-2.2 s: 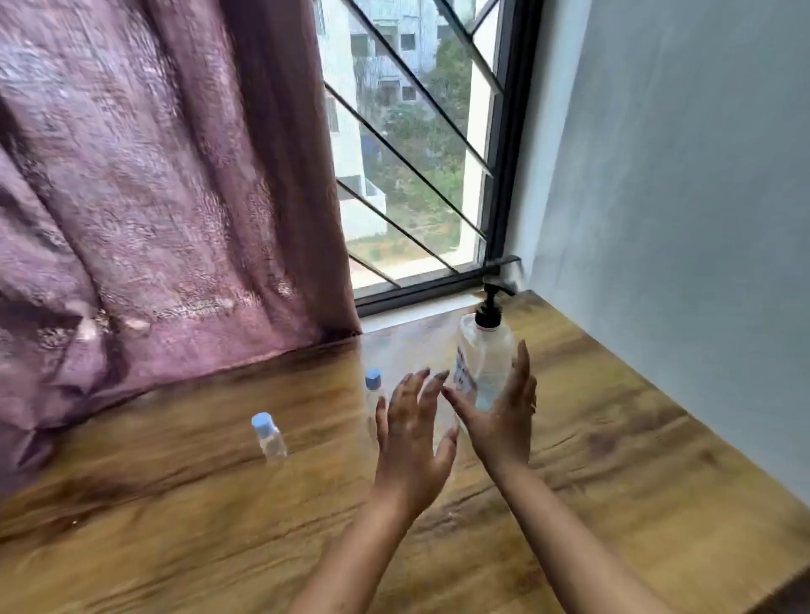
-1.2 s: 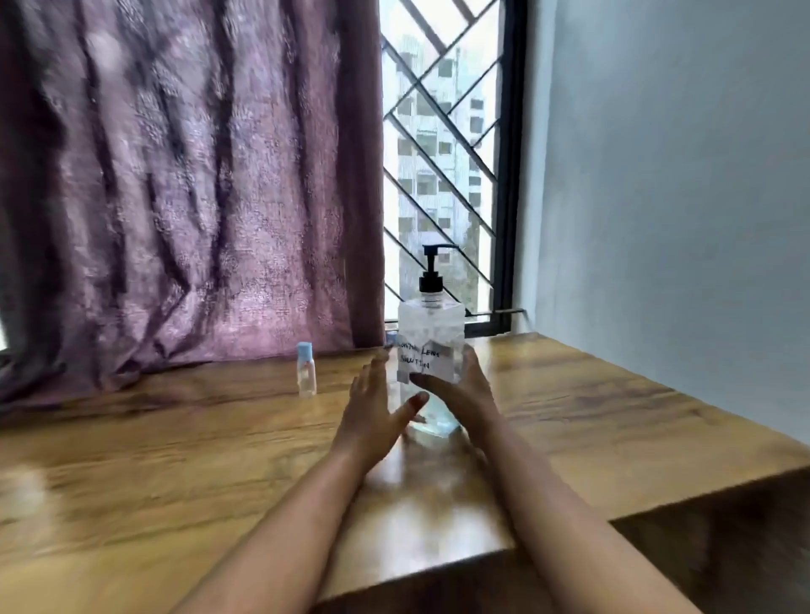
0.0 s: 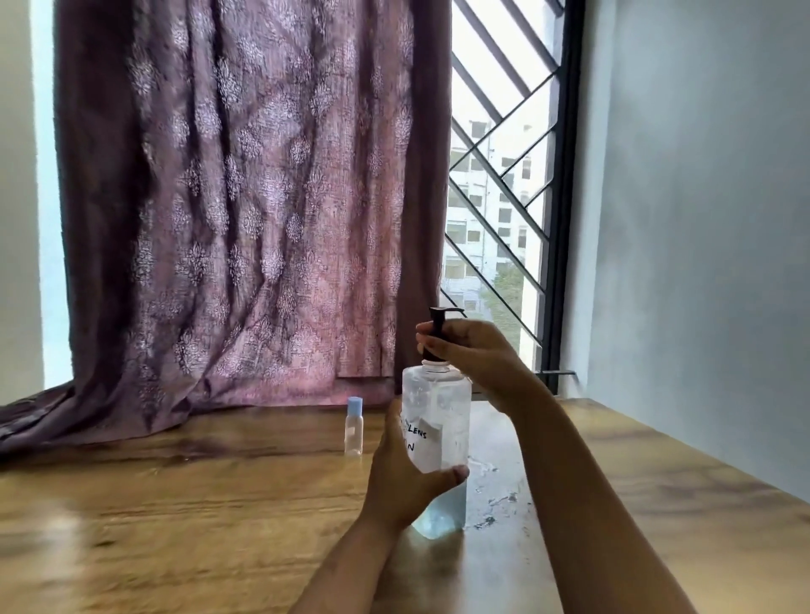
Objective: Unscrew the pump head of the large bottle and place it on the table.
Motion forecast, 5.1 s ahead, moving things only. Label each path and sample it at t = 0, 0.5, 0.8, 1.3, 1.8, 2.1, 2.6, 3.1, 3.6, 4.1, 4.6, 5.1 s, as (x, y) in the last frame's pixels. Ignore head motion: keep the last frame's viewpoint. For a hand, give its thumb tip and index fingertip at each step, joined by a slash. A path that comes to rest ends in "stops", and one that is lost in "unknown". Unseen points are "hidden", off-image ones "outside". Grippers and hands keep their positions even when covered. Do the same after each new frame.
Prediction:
black pump head: (437, 337) (438, 333) (437, 334) (434, 330) (434, 329) (435, 331) (436, 331) (434, 328) (461, 259) (503, 146) (538, 315) (498, 487)
left hand: (473, 470)/(419, 398) (475, 469)/(419, 397) (476, 469)/(416, 392) (474, 468)/(418, 397) (473, 469)/(420, 404) (472, 468)/(420, 400) (469, 469)/(418, 398) (469, 467)/(417, 400) (479, 465)/(394, 385) (474, 471)/(393, 396) (467, 467)/(389, 397) (470, 471)/(401, 392)
right hand: (426, 345)/(418, 332) (411, 357)/(425, 344) (433, 349)/(432, 325) (430, 345)/(436, 328) (423, 343)/(441, 326) (415, 343)/(434, 324) (419, 342)/(433, 327) (418, 339)/(433, 323) (442, 276)/(454, 252) (476, 179)/(492, 151) (510, 335)/(531, 311) (507, 482)/(478, 460)

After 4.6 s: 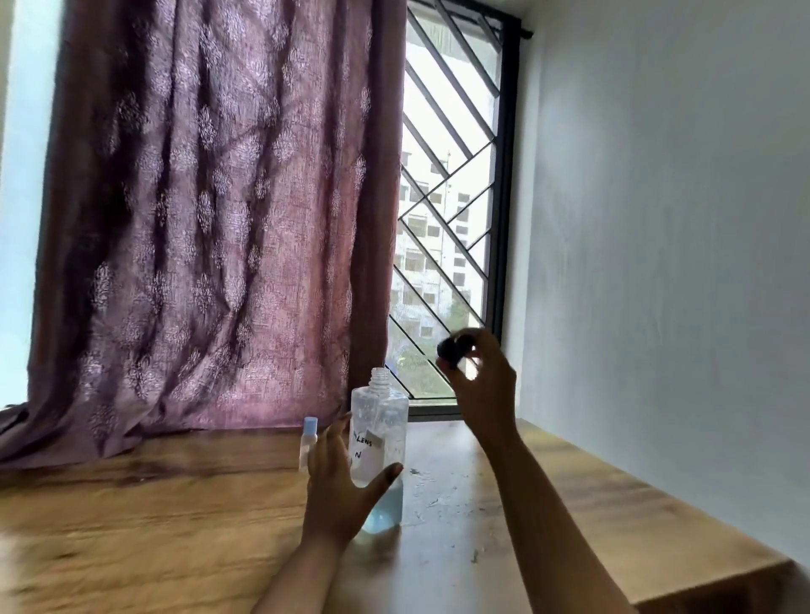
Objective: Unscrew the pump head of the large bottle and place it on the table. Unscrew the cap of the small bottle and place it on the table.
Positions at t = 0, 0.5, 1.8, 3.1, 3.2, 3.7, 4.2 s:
large clear bottle with label: (378, 452) (379, 451) (396, 436) (477, 441) stops
black pump head: (454, 348) (429, 488) (437, 482) stops
small clear bottle: hidden hidden hidden (384, 434) (384, 434) (384, 440) (346, 462)
small blue cap: hidden hidden hidden (386, 416) (386, 416) (385, 420) (353, 435)
left hand: (400, 466)/(341, 414) (403, 471)/(351, 410) (365, 443)/(336, 413) (369, 473)/(361, 433) (359, 474)/(355, 437) (341, 457)/(335, 430) (361, 483)/(350, 443)
right hand: (437, 362)/(452, 345) (438, 487)/(415, 468) (373, 474)/(410, 415) (373, 429)/(377, 393) (375, 434)/(382, 404) (379, 441)/(391, 420) (337, 463)/(348, 446)

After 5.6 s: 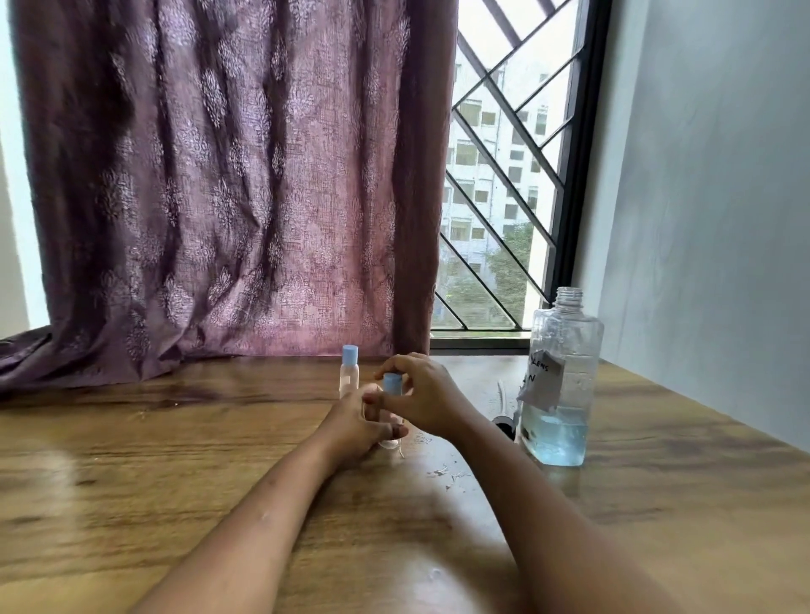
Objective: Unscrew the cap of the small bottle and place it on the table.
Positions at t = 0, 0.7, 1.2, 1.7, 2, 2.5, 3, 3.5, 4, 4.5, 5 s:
small blue cap: (392, 382) (393, 379) (393, 378) (392, 375) (393, 377) (394, 379) (393, 380) (394, 380) (399, 366) (414, 368) (428, 368)
right hand: (364, 393)/(375, 376) (373, 383)/(385, 365) (368, 385)/(381, 363) (380, 379)/(380, 359) (379, 386)/(375, 365) (376, 387)/(377, 368) (365, 389)/(367, 368) (380, 390)/(370, 374) (381, 378)/(381, 346) (387, 376)/(401, 365) (400, 363)/(411, 366)

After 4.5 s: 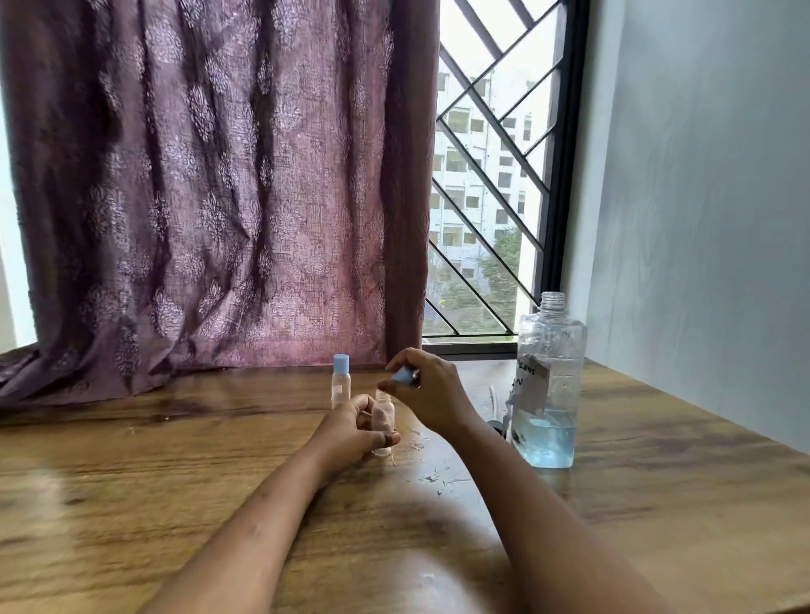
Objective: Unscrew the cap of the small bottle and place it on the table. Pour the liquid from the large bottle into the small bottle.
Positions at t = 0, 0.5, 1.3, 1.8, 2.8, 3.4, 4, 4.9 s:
large clear bottle with label: (548, 384) (548, 384) (548, 384) (548, 384) (548, 370) (527, 370) (484, 382) (467, 396)
small clear bottle: (382, 424) (383, 423) (383, 421) (384, 422) (383, 421) (383, 421) (369, 417) (365, 416)
small blue cap: (402, 376) (417, 375) (425, 426) (427, 425) stops
left hand: (402, 443)/(385, 422) (400, 443)/(384, 425) (399, 441)/(386, 422) (396, 441)/(380, 425) (409, 436)/(388, 417) (402, 434)/(390, 415) (386, 427)/(372, 408) (382, 424)/(369, 403)
right hand: (376, 385)/(390, 373) (389, 371)/(401, 373) (407, 425)/(420, 407) (412, 424)/(424, 407) (521, 320)/(566, 290) (503, 343)/(549, 308) (440, 377)/(445, 317) (426, 410)/(413, 345)

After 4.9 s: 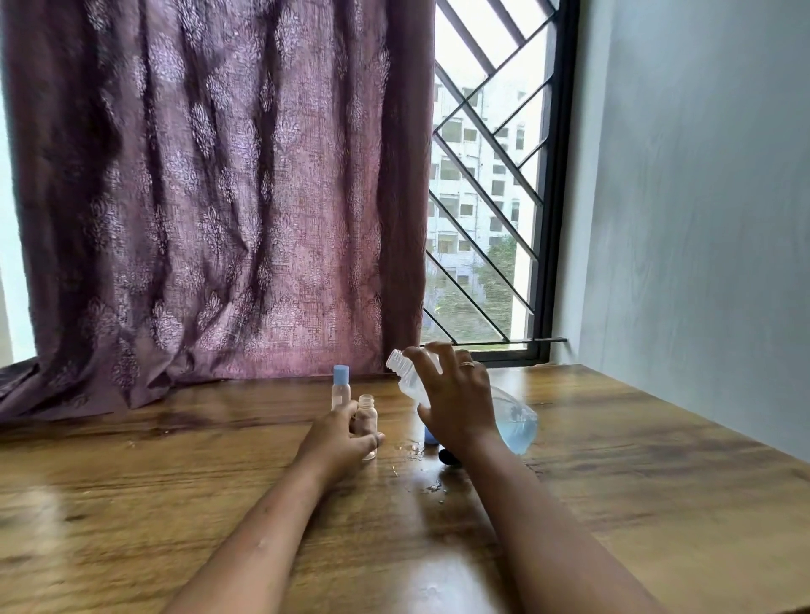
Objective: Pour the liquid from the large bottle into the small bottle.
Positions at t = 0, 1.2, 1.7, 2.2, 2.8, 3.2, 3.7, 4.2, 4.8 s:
large clear bottle with label: (466, 405) (455, 409) (452, 406) (451, 405) stops
right hand: (426, 420)/(413, 355) (419, 427)/(394, 369) (420, 429)/(391, 376) (420, 431)/(390, 376) (419, 434)/(389, 377) (420, 435)/(389, 379) (418, 430)/(385, 377) stops

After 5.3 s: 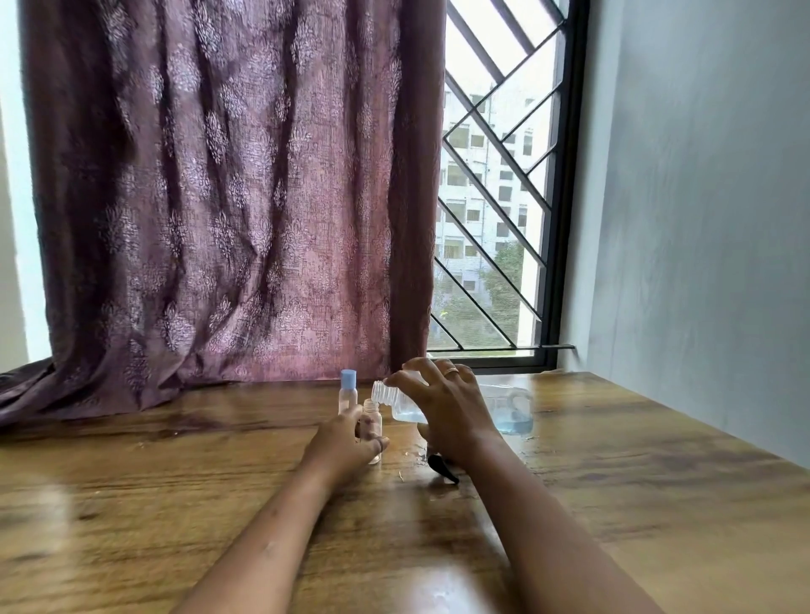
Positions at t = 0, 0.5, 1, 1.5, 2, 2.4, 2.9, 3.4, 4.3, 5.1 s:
right hand: (427, 429)/(392, 382) (430, 427)/(392, 382) (429, 423)/(391, 381) (429, 420)/(390, 380) (431, 420)/(389, 381) (433, 424)/(391, 384) (433, 419)/(388, 383) (435, 419)/(387, 384) (437, 414)/(387, 383) (437, 413)/(386, 382)

